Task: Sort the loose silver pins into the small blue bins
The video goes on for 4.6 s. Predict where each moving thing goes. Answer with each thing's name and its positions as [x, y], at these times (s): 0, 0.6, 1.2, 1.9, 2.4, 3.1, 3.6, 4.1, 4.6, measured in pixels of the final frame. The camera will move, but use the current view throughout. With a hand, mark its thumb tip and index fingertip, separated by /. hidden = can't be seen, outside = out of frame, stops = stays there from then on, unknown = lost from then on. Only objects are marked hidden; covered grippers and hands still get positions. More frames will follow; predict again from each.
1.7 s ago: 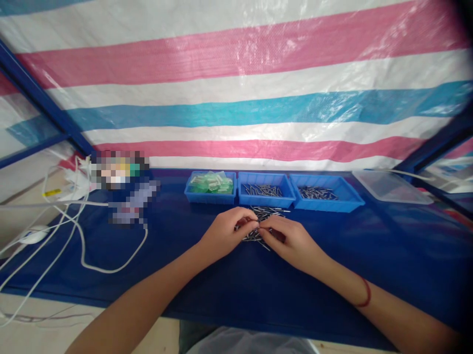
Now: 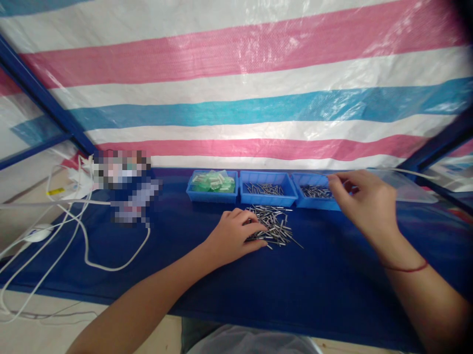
left hand: [266, 244]/[267, 232] [262, 237]/[260, 236] [261, 222]/[263, 218] [262, 221]/[263, 220] [260, 221]/[262, 220] [263, 244]/[259, 240] [261, 230]/[260, 231] [266, 242]/[262, 235] [266, 238]/[264, 236]
right hand: [332, 179]/[330, 184] [276, 221]/[273, 222] [266, 231]/[263, 234] [269, 226]/[266, 232] [270, 224]/[267, 223] unknown

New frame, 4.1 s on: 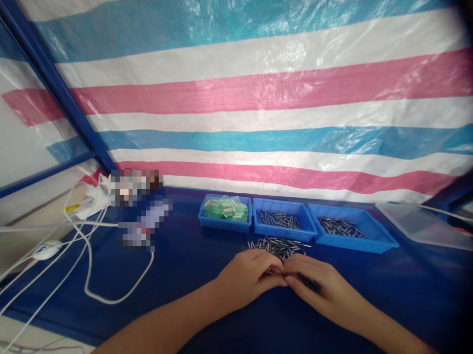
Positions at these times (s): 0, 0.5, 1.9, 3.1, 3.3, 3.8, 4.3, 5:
silver pin: [284, 275] [286, 278] [294, 278] [276, 260] [273, 255] [279, 260] [280, 255] hidden
left hand: [289, 287]/[283, 277] [290, 283]/[286, 279] [295, 280]/[293, 279] [275, 258]/[275, 258] [271, 254]/[272, 253] [277, 259]/[276, 260] [274, 255]/[276, 253] [284, 295]/[280, 266]
right hand: [288, 279]/[285, 286] [290, 286]/[289, 295] [294, 288]/[294, 296] [272, 267]/[273, 277] [270, 261]/[270, 268] [278, 267]/[275, 273] [288, 261]/[287, 264] [340, 215]/[343, 217]

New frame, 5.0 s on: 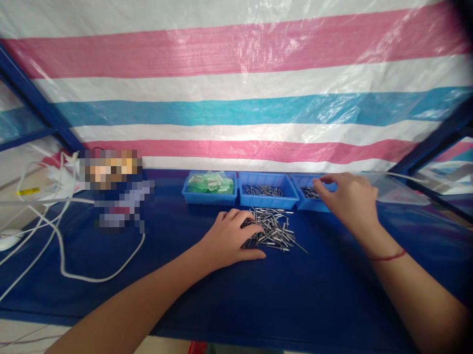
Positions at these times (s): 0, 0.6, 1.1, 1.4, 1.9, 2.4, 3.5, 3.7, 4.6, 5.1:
silver pin: hidden hidden hidden hidden [258, 221] [261, 218] [268, 207] hidden hidden hidden
left hand: [265, 256]/[263, 232] [260, 242]/[257, 236] [257, 237]/[252, 235] [255, 230]/[251, 233] [252, 218]/[254, 223] [257, 220]/[257, 215] [258, 226]/[261, 212] [253, 233]/[259, 225] [259, 229]/[259, 225] [262, 229]/[259, 229]
right hand: [318, 180]/[321, 183] [261, 242]/[261, 240] [261, 240]/[259, 239] [261, 238]/[260, 240] [262, 227]/[259, 224] [262, 226]/[261, 236] [281, 206]/[279, 210] [316, 180]/[316, 183] [263, 227]/[261, 232] [264, 224]/[264, 227]

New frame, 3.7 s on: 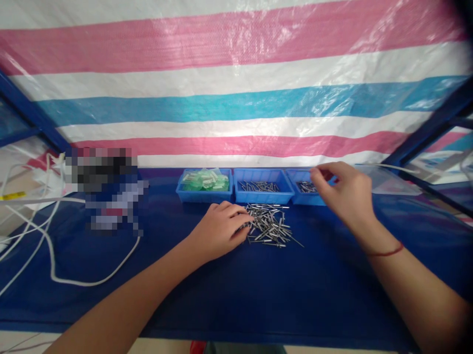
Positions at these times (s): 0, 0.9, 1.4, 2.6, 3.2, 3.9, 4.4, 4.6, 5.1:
left hand: [249, 229]/[256, 222] [256, 225]/[256, 222] [259, 226]/[256, 225] [260, 248]/[256, 244] [256, 245]/[256, 241] [253, 220]/[256, 221] [250, 215]/[253, 209] [250, 214]/[250, 214] [251, 214]/[252, 214]
right hand: [312, 174]/[312, 177] [260, 224]/[258, 229] [261, 221]/[261, 223] [298, 184]/[298, 180] [262, 225]/[257, 226] [260, 222]/[257, 225] stops

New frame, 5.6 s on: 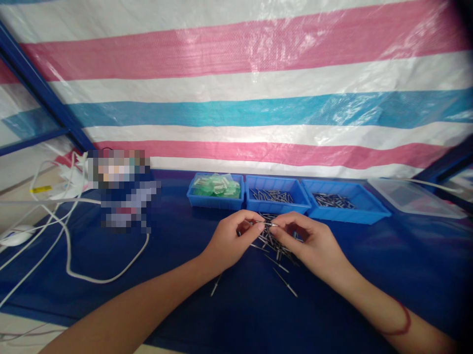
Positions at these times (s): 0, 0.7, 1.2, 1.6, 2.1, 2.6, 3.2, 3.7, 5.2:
silver pin: [215, 286] [215, 286] [232, 271] [254, 276] [272, 229] [269, 229] [274, 214] hidden hidden
left hand: [263, 227]/[264, 225] [229, 269]/[214, 265] [223, 272]/[223, 278] [250, 274]/[247, 278] [271, 234]/[272, 240] [276, 237]/[274, 243] [264, 230]/[266, 217] [284, 275]/[281, 272] [258, 220]/[259, 220]
right hand: [273, 229]/[272, 228] [325, 190]/[325, 192] [274, 243]/[271, 245] [269, 248]/[268, 256] [275, 232]/[271, 235] [276, 230]/[279, 239] [290, 219]/[288, 226] [331, 187]/[330, 182] [264, 227]/[261, 236]

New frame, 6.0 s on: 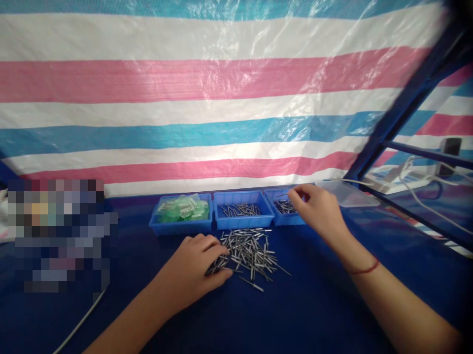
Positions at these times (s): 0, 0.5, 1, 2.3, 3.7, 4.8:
silver pin: hidden [229, 261] [232, 246] hidden hidden hidden
silver pin: hidden hidden hidden hidden [233, 245] [278, 202]
left hand: [229, 271]/[230, 257] [226, 260]/[226, 263] [228, 249]/[229, 253] [245, 285]/[247, 280] [230, 250]/[240, 241] [239, 266]/[242, 262]
right hand: [289, 192]/[289, 198] [252, 233]/[250, 239] [237, 245]/[236, 249] [273, 204]/[272, 199] [237, 240]/[238, 248] [283, 198]/[281, 202]

